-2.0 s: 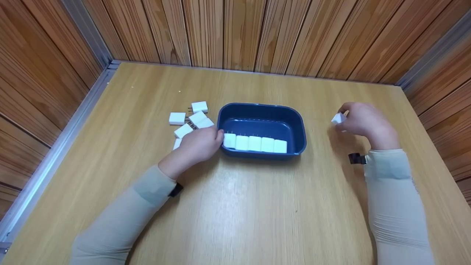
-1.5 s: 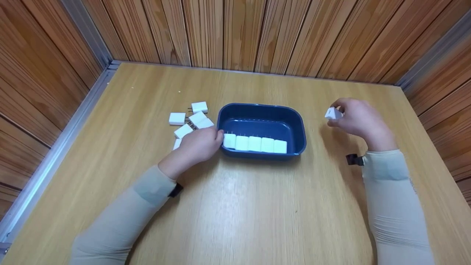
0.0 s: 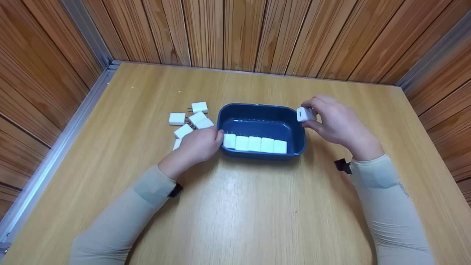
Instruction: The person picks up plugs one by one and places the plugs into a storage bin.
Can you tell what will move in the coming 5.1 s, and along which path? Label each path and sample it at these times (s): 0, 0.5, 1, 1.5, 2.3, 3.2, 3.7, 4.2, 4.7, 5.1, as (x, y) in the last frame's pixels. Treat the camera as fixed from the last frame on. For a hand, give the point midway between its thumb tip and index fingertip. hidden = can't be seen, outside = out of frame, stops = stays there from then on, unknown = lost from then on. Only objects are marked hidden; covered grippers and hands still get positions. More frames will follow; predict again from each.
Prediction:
white plug adapter: (305, 114) (298, 121) (290, 130) (290, 136) (292, 141) (292, 147) stops
right hand: (307, 117) (300, 123) (292, 131) (292, 139) (295, 142) (295, 143) (290, 141) (288, 140) (292, 114) (306, 105)

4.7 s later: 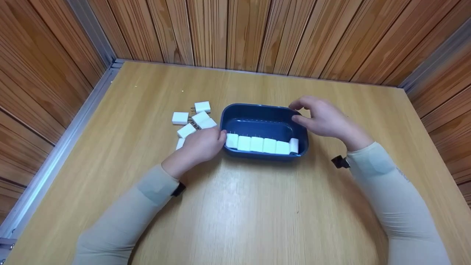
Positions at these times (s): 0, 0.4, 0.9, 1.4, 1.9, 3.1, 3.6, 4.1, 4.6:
left hand: (228, 136) (229, 136) (228, 135) (228, 137) (225, 129) (194, 134) (194, 146) (191, 149) (189, 148)
right hand: (295, 115) (309, 106) (306, 114) (303, 119) stops

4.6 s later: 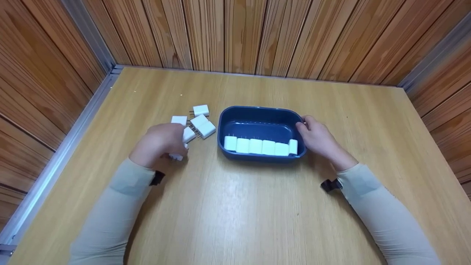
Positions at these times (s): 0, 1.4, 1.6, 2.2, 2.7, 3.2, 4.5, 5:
white plug adapter: (178, 155) (175, 150) (181, 146) (208, 116) (230, 111) (240, 113) hidden hidden
left hand: (187, 151) (186, 146) (190, 141) (211, 120) (234, 114) (243, 116) (239, 123) (239, 124)

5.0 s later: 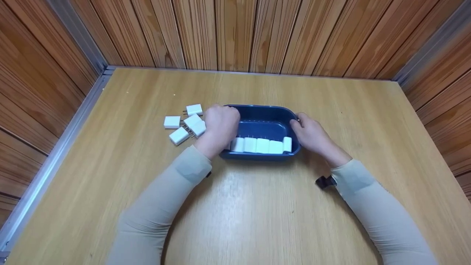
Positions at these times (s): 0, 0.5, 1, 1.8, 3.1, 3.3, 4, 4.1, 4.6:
left hand: (233, 123) (230, 123) (231, 124) (231, 124) (214, 106) (203, 110) (187, 127) (186, 130) (185, 134)

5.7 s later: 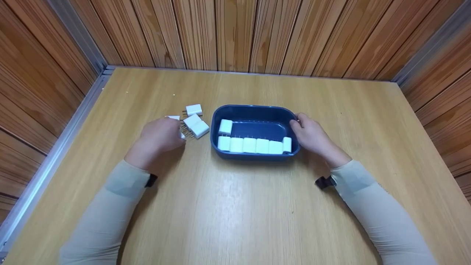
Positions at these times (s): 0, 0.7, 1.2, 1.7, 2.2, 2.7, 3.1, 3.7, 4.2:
white plug adapter: (182, 136) (181, 137) (183, 131) (188, 127) (198, 120) (211, 116) (221, 117) hidden hidden
left hand: (183, 139) (180, 138) (188, 134) (194, 130) (204, 122) (215, 119) (223, 119) (236, 119) (239, 122)

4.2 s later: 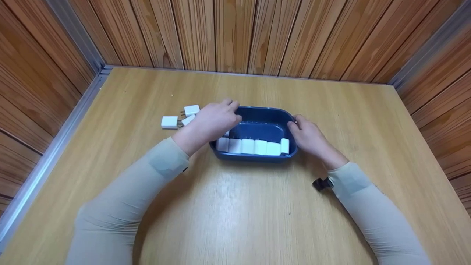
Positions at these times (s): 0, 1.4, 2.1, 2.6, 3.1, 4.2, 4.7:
left hand: (237, 124) (242, 133) (244, 136) (245, 138) (245, 134) (215, 99) (191, 102)

